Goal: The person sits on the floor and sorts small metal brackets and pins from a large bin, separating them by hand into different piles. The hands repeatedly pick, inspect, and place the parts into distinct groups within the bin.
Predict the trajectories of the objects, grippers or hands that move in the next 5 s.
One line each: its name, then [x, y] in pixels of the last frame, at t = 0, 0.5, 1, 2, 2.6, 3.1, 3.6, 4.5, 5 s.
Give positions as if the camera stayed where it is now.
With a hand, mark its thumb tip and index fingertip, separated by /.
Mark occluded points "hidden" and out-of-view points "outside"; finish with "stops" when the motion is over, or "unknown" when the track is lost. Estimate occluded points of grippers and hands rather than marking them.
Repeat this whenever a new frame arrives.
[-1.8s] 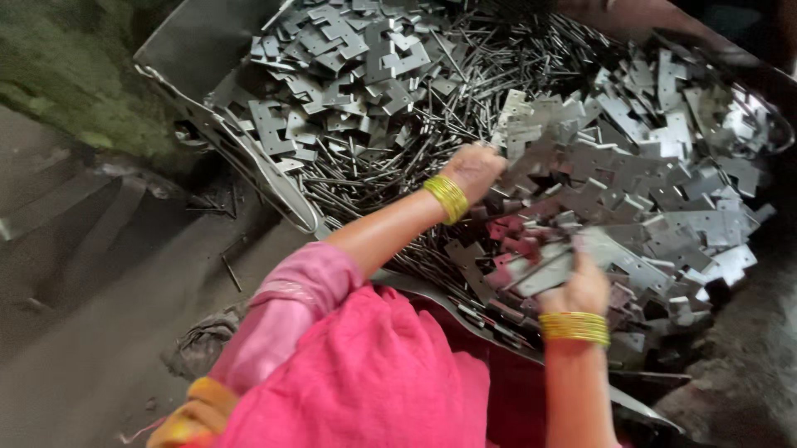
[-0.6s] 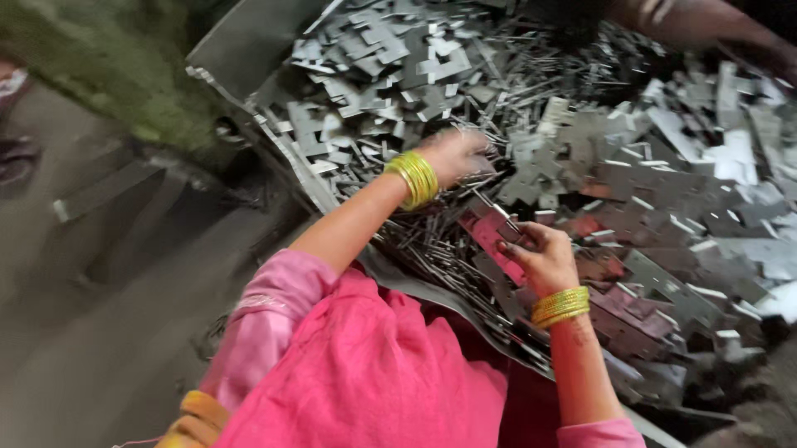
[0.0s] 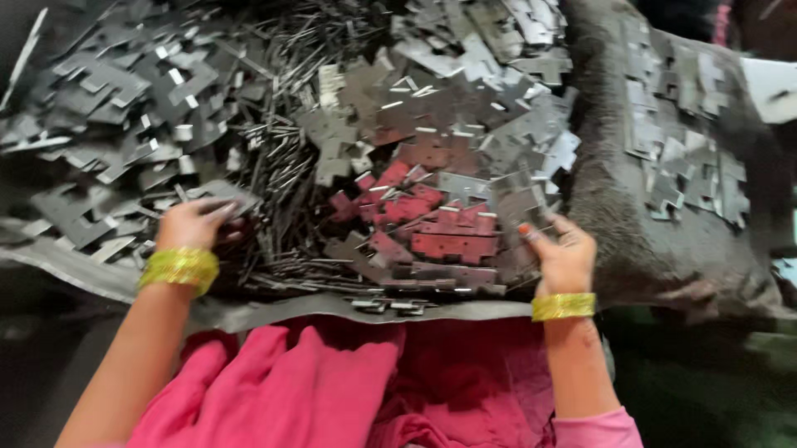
steel hinge: [523, 214] [761, 236] hidden hidden hidden hidden hidden [771, 219] [771, 219]
notched steel hinge plate: [222, 199] [211, 212] [239, 197] hidden [402, 243] [344, 250] [331, 241] [541, 258] [659, 196]
left hand: [234, 207]/[236, 200] [204, 230]/[202, 229] [224, 231]/[207, 216] [314, 230]/[308, 221] [304, 176]/[295, 171] [344, 211]/[329, 183] [323, 259]/[328, 248] [258, 177]/[229, 180] [265, 194]/[268, 185]
right hand: [527, 228]/[539, 213] [750, 244]/[792, 256] [588, 202]/[593, 185] [397, 141]/[409, 149] [399, 220]/[389, 211] [357, 210]/[321, 214] [340, 218]/[353, 180] [540, 273]/[552, 244] [650, 195]/[678, 176]

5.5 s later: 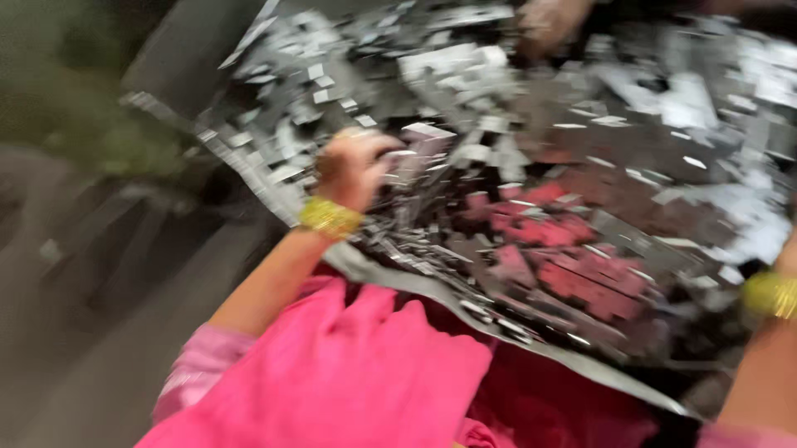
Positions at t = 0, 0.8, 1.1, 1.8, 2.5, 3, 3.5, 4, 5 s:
notched steel hinge plate: [417, 152] [351, 182] [521, 195] [447, 241] [487, 240] [768, 285] hidden hidden hidden
notched steel hinge plate: hidden hidden hidden hidden hidden hidden [450, 219] [330, 146] [567, 318]
left hand: [392, 166]/[396, 154] [357, 169]/[365, 172] [447, 164]/[457, 158] [458, 195]/[451, 193] [471, 199]/[475, 196] [411, 165]/[422, 147] [459, 176]/[452, 180] [335, 131]/[346, 137] [497, 147]/[473, 135]

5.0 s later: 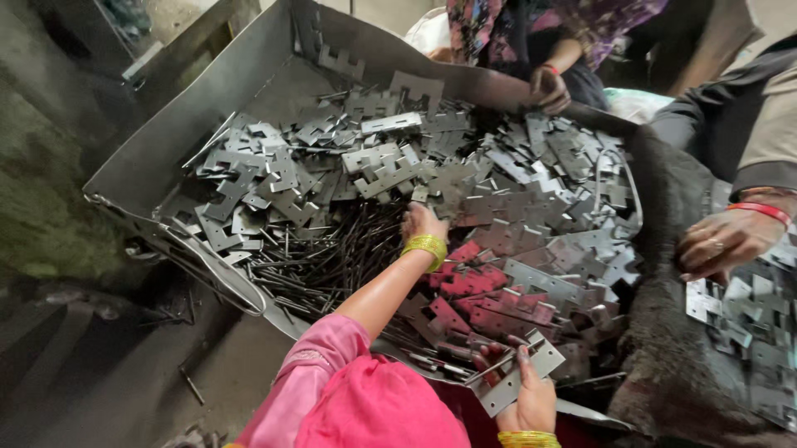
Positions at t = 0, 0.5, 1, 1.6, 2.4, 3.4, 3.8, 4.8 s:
notched steel hinge plate: [517, 373] [533, 375] [521, 367] [466, 327] [415, 307] [716, 312] hidden hidden
notched steel hinge plate: hidden hidden hidden hidden hidden [373, 215] [457, 335] [495, 268]
left hand: [441, 222]/[419, 212] [429, 217]/[413, 208] [356, 261]/[345, 252] [358, 231]/[359, 231] [399, 300]/[399, 291] [363, 208]/[357, 200] [442, 305]/[451, 303] [397, 244]/[395, 250]
right hand: [525, 349]/[512, 342] [534, 353]/[522, 345] [529, 343]/[515, 336] [465, 308]/[462, 293] [433, 300]/[445, 273] [707, 320]/[730, 324] [479, 352]/[478, 318] [498, 250]/[492, 248]

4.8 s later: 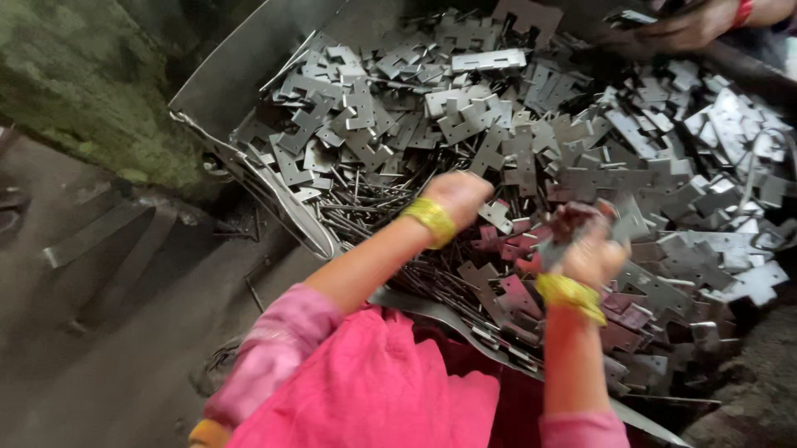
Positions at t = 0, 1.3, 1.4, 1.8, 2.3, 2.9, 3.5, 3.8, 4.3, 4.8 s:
notched steel hinge plate: [588, 231] [499, 229] [516, 226] [584, 284] hidden hidden hidden hidden hidden hidden
notched steel hinge plate: hidden hidden hidden hidden [424, 225] [410, 229] [420, 233] [416, 233] [487, 243] [473, 229]
thin steel pin: hidden hidden hidden hidden hidden hidden hidden hidden [463, 194] [451, 226]
left hand: [475, 191]/[472, 197] [482, 244]/[474, 241] [494, 231]/[491, 224] [451, 212]/[453, 182] [413, 218]/[407, 212] [402, 217]/[400, 213] [403, 222]/[402, 222] [401, 224]/[402, 222] [445, 199]/[450, 193] [446, 240]/[443, 218]
right hand: [597, 212]/[589, 209] [511, 216]/[504, 203] [543, 206]/[554, 196] [602, 304]/[609, 283] [696, 171]/[691, 160] [481, 158]/[516, 130] [480, 195]/[482, 184] [486, 217]/[480, 207] [483, 219]/[477, 214] [477, 212]/[472, 200]

